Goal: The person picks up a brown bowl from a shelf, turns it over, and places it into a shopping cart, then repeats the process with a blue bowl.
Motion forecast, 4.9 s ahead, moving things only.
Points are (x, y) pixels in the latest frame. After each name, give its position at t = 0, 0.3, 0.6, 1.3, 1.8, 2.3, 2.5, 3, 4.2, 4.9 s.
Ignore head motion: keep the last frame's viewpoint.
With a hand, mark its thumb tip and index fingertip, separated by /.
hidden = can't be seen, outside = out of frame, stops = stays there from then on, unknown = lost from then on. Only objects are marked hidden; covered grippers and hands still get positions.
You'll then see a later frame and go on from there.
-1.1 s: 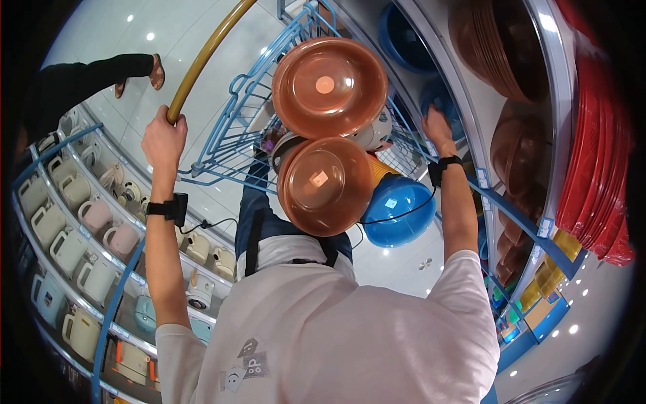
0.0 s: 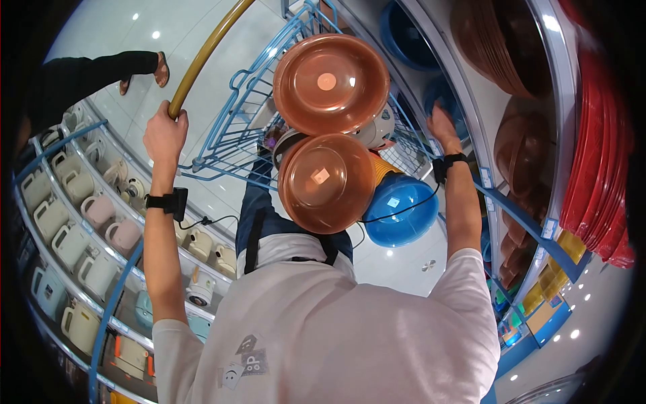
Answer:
translucent blue plastic bowl: (445, 108) (445, 105) (446, 105) (442, 106) (441, 106) (443, 110) (443, 108) (443, 110) (416, 214) (401, 204)
left hand: (180, 110)/(172, 112) (180, 110)/(172, 112) (180, 110)/(172, 111) (273, 145)/(260, 109) (434, 108)/(423, 107) (438, 108)/(432, 106) (437, 108)/(429, 104) (430, 108)/(424, 105) (255, 162)/(263, 150) (157, 172)/(155, 132)
right hand: (431, 118)/(436, 106) (435, 116)/(441, 101) (436, 116)/(442, 102) (437, 115)/(443, 104) (433, 110)/(439, 101) (436, 116)/(440, 105) (435, 116)/(439, 105) (447, 121)/(452, 114) (389, 256)/(401, 251) (357, 226)/(376, 219)

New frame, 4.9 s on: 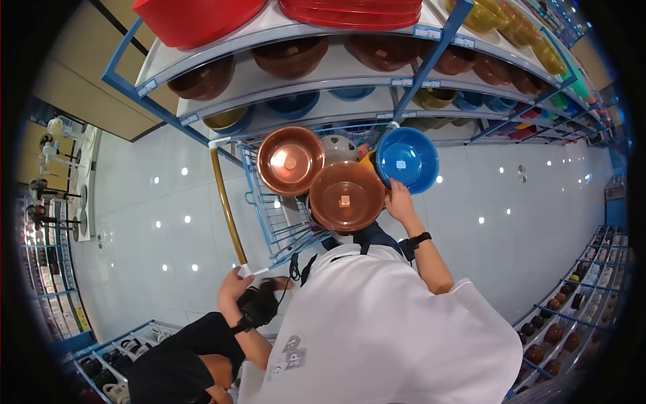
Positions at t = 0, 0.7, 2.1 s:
left hand: (252, 278)/(235, 262) (240, 224)/(227, 222) (237, 227)/(228, 225)
right hand: (388, 196)/(392, 179) (392, 190)/(392, 171) (352, 96)/(351, 95)

